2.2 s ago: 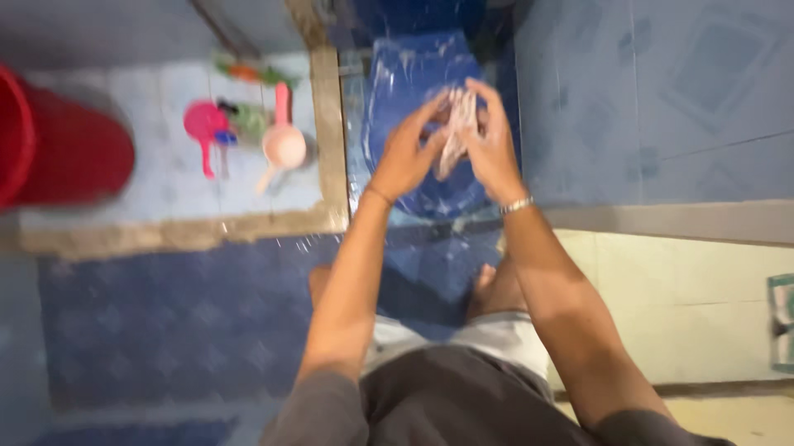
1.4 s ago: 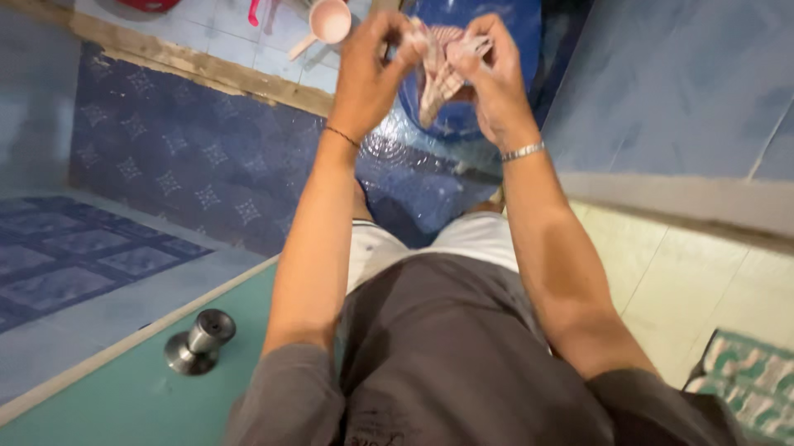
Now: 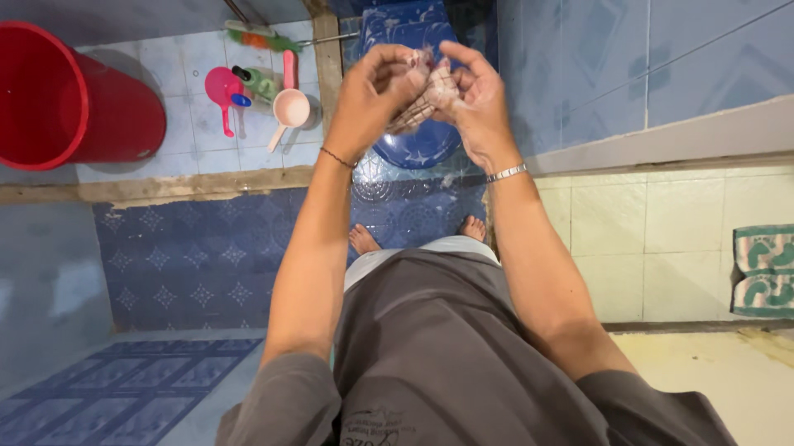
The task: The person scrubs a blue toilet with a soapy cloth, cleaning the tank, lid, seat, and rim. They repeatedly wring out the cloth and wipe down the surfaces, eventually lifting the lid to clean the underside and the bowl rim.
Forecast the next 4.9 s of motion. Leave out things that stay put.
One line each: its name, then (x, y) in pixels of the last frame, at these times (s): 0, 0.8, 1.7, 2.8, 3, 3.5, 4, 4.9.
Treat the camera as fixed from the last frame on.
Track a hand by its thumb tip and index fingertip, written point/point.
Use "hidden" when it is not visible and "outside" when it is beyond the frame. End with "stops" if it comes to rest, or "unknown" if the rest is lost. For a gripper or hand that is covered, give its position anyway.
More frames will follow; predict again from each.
pink checkered cloth: (427, 94) (450, 118) (517, 112) (529, 130) (515, 131) (507, 122) (532, 139) (474, 87)
left hand: (412, 83)/(407, 67) (452, 89)/(459, 65) (521, 85)/(518, 77) (534, 109)/(531, 106) (519, 109)/(518, 101) (501, 108)/(495, 103) (534, 127)/(534, 121) (385, 30)/(384, 34)
right hand: (429, 96)/(442, 51) (474, 100)/(484, 93) (515, 109)/(527, 90) (533, 124)/(528, 124) (525, 117)/(520, 118) (519, 117)/(514, 118) (530, 135)/(535, 129) (573, 104)/(580, 103)

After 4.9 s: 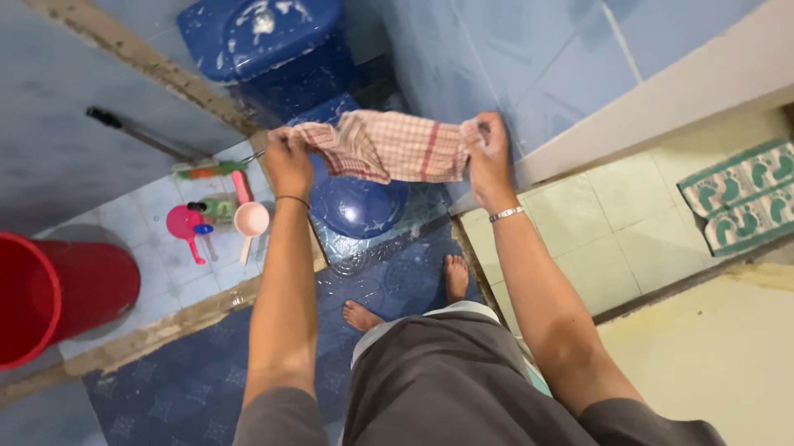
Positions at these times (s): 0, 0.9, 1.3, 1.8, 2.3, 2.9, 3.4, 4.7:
pink checkered cloth: (385, 146) (354, 182) (383, 179) (378, 157) (365, 145) (368, 154) (368, 142) (360, 151)
left hand: (293, 131)/(293, 135) (352, 158)/(350, 153) (358, 166)/(363, 160) (315, 155)/(314, 155) (318, 134)/(318, 143) (359, 137)/(354, 127) (373, 162)/(364, 131) (343, 151)/(342, 139)
right hand: (468, 127)/(473, 124) (356, 176)/(365, 173) (391, 145)/(392, 139) (407, 126)/(409, 119) (392, 117)/(396, 120) (390, 137)/(375, 99) (368, 131)/(383, 120) (372, 160)/(373, 118)

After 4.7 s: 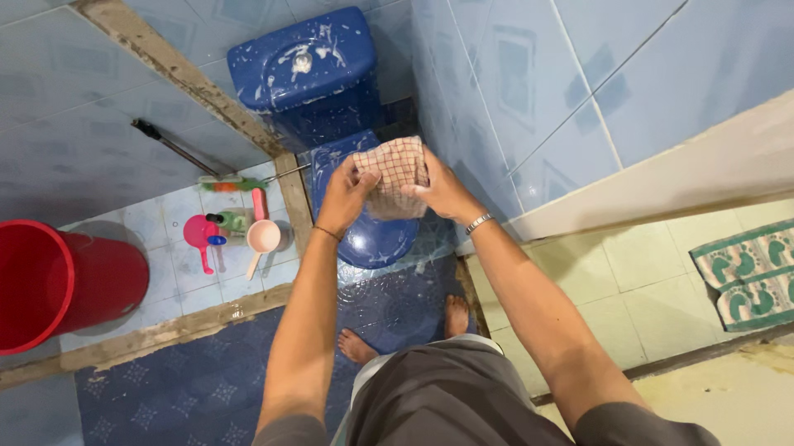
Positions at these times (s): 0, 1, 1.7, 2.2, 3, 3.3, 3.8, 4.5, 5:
pink checkered cloth: (392, 175) (392, 165) (384, 179) (384, 177) (425, 170) (428, 167) (420, 166) (423, 166) (420, 154)
left hand: (377, 172)/(377, 162) (381, 178)/(374, 134) (367, 164)/(363, 153) (374, 164)/(360, 133) (408, 151)/(408, 140) (408, 150)/(403, 144) (411, 148)/(411, 144) (422, 167)/(417, 144) (416, 158)/(419, 149)
right hand: (402, 184)/(408, 146) (407, 182)/(404, 148) (407, 164)/(402, 151) (407, 166)/(412, 156) (455, 148)/(454, 149) (459, 141)/(464, 144) (442, 152)/(448, 147) (443, 137)/(450, 131) (440, 140)/(441, 131)

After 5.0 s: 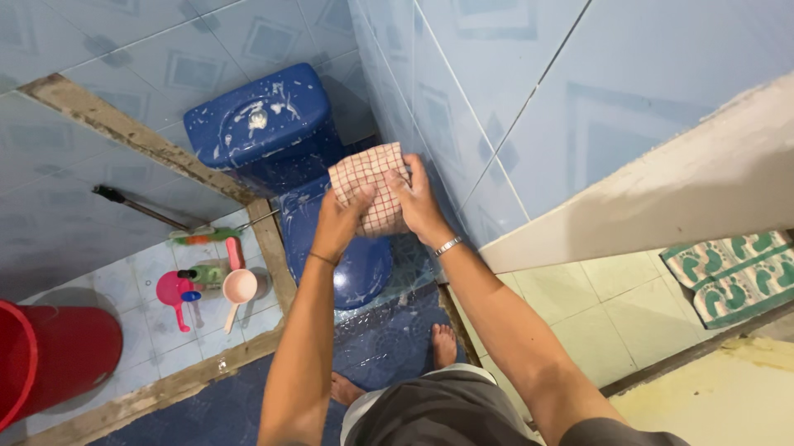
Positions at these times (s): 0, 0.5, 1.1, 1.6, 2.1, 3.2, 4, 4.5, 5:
pink checkered cloth: (372, 186) (369, 201) (378, 175) (375, 192) (370, 201) (369, 191) (370, 210) (347, 234) (326, 231)
left hand: (368, 190)/(371, 181) (358, 193)/(363, 182) (365, 185)/(361, 178) (361, 186)/(364, 193) (363, 184)/(364, 188) (362, 188)/(361, 191) (362, 197)/(359, 204) (337, 227)/(334, 217) (324, 249)/(319, 229)
right hand: (388, 171)/(389, 161) (382, 181)/(380, 181) (373, 191)/(372, 170) (379, 190)/(377, 162) (376, 192)/(376, 164) (376, 209)/(368, 175) (376, 210)/(369, 181) (356, 211)/(360, 204) (316, 223)/(319, 217)

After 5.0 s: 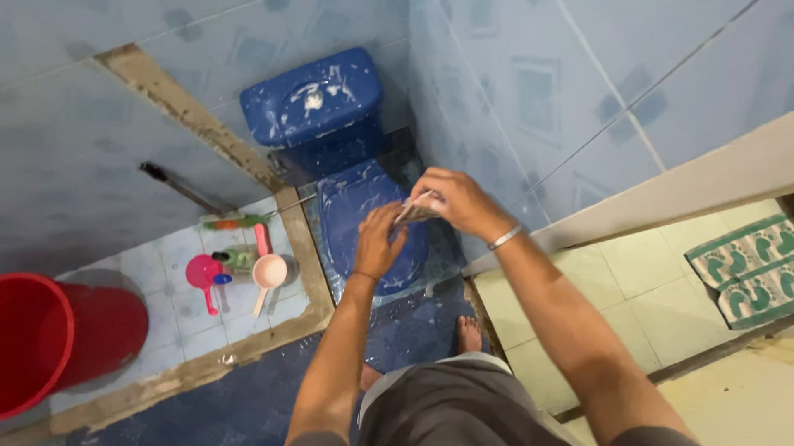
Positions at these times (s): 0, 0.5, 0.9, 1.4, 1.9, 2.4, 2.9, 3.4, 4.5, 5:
pink checkered cloth: (416, 212) (387, 225) (322, 220) (277, 197) (254, 121) (250, 74) (317, 67) (313, 160) (378, 178) (386, 186)
left hand: (404, 230)/(402, 210) (384, 249)/(385, 242) (289, 240)/(287, 232) (234, 208)/(237, 202) (229, 153)/(231, 151) (241, 162)/(239, 155) (246, 152)/(248, 145) (307, 142)/(308, 134) (349, 180)/(347, 185) (347, 161)/(353, 172)
right hand: (415, 201)/(417, 196) (385, 214)/(387, 207) (347, 208)/(349, 201) (311, 178)/(316, 179) (260, 71)/(261, 60) (238, 93)/(233, 62) (319, 83)/(306, 62) (321, 144)/(319, 144) (410, 163)/(408, 168) (409, 190)/(422, 175)

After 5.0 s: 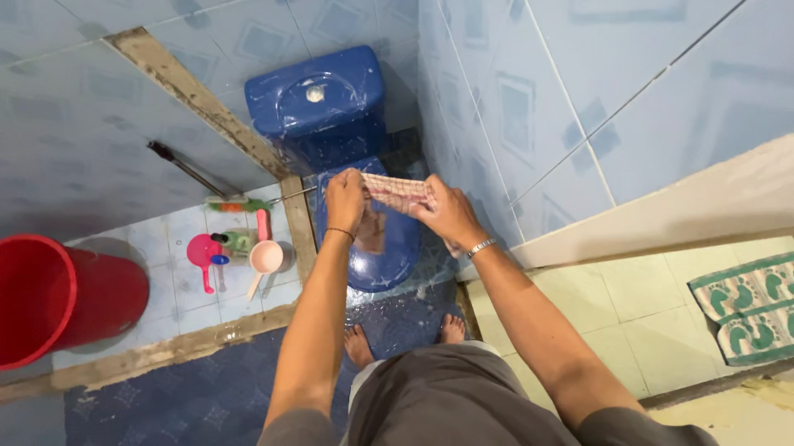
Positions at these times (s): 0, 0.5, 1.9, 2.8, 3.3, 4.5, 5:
pink checkered cloth: (391, 201) (398, 193) (420, 192) (426, 194) (418, 214) (315, 195) (282, 95)
left hand: (354, 173)/(359, 184) (357, 173)/(364, 182) (406, 204)/(399, 199) (418, 209)/(415, 203) (403, 237)/(397, 230) (303, 132)/(305, 117) (190, 59)/(184, 62)
right hand: (415, 206)/(429, 192) (442, 194)/(443, 192) (429, 188)/(433, 178) (429, 185)/(435, 180) (424, 184)/(421, 180) (334, 197)/(350, 175) (354, 110)/(363, 106)

